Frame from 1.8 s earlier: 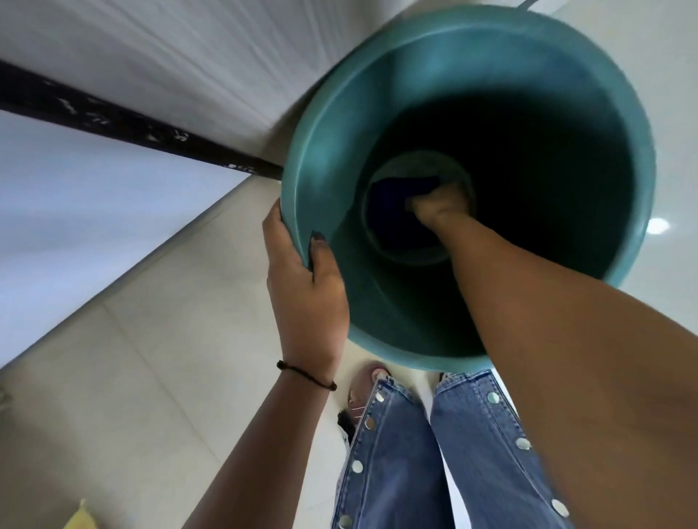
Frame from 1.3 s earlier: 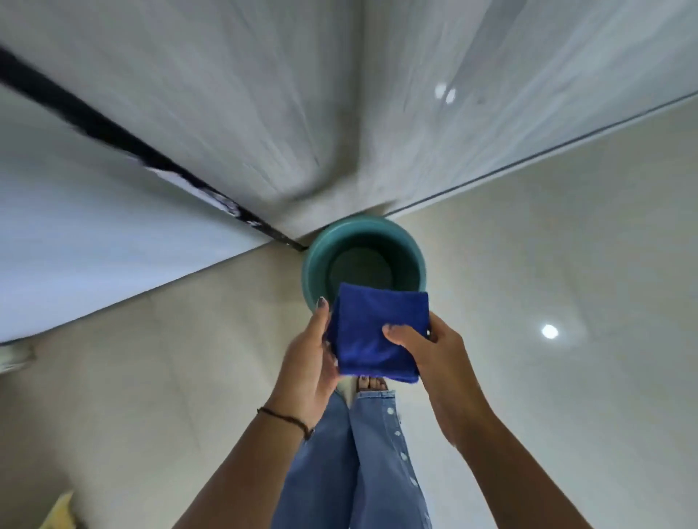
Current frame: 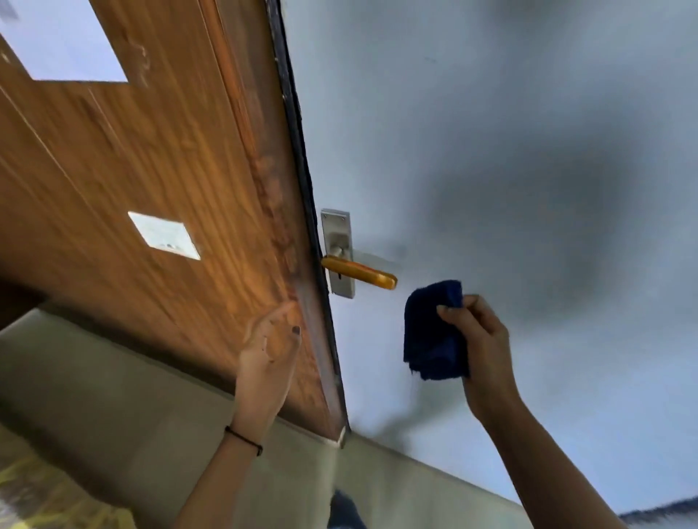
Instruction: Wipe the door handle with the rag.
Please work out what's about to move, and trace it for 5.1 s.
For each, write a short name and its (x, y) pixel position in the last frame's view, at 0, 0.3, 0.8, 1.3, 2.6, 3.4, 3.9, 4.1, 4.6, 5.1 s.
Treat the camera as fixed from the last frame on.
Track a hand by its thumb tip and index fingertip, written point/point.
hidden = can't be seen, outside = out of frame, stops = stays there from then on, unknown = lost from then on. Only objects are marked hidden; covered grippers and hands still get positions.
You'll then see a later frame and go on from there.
blue rag: (434, 330) (337, 254) (339, 267) (333, 263) (344, 269) (381, 279) (380, 288) stops
left hand: (299, 326)/(298, 305) (276, 249)/(261, 211) (291, 248)/(267, 202) (289, 251)/(270, 206) stops
right hand: (439, 314)/(446, 316) (323, 268)/(331, 260) (345, 282)/(342, 250) (327, 279)/(327, 248) (338, 284)/(339, 247) (383, 296)/(401, 268) (375, 295)/(404, 291) (375, 296)/(401, 297) (371, 296)/(391, 286) (375, 291)/(386, 281)

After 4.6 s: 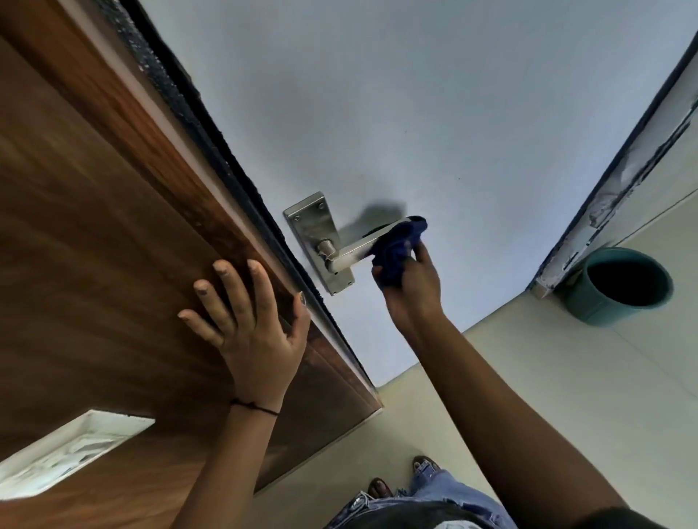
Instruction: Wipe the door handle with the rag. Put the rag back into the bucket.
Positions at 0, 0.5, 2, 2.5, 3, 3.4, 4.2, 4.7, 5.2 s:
blue rag: (397, 249) (397, 248) (395, 259) (336, 282) (366, 260) (412, 242) (358, 301) (407, 215) (682, 210)
left hand: (294, 289)/(246, 259) (294, 289)/(247, 261) (293, 287)/(246, 260) (292, 288)/(247, 262) (294, 288)/(247, 259) (293, 289)/(247, 259) (292, 289)/(251, 256) (322, 286)/(244, 265) (662, 216)/(670, 210)
right hand: (393, 260)/(396, 235) (395, 251)/(392, 234) (381, 268)/(393, 245) (326, 308)/(326, 278) (367, 280)/(357, 264) (414, 241)/(416, 219) (366, 295)/(353, 271) (431, 249)/(400, 235) (683, 219)/(691, 175)

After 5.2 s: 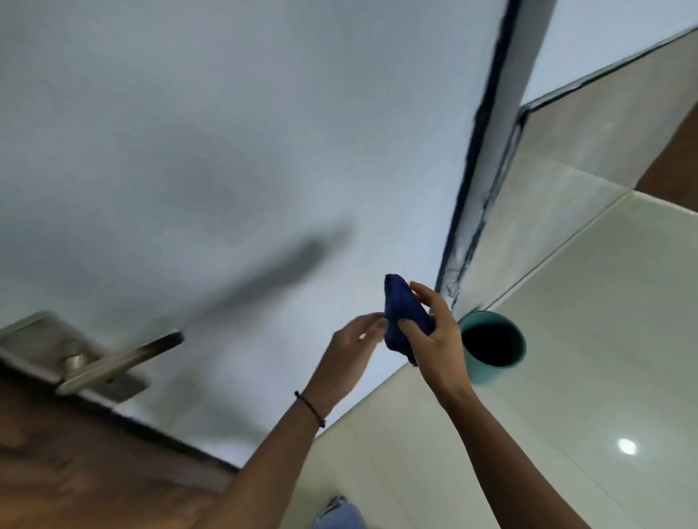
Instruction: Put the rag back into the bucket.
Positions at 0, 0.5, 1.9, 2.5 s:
blue rag: (405, 316) (564, 276) (521, 307) (473, 360)
left hand: (386, 323)/(395, 317) (549, 266)/(549, 267) (516, 302)/(515, 298) (467, 358)/(462, 360)
right hand: (405, 324)/(409, 286) (571, 283)/(588, 253) (532, 309)/(528, 309) (486, 363)/(485, 366)

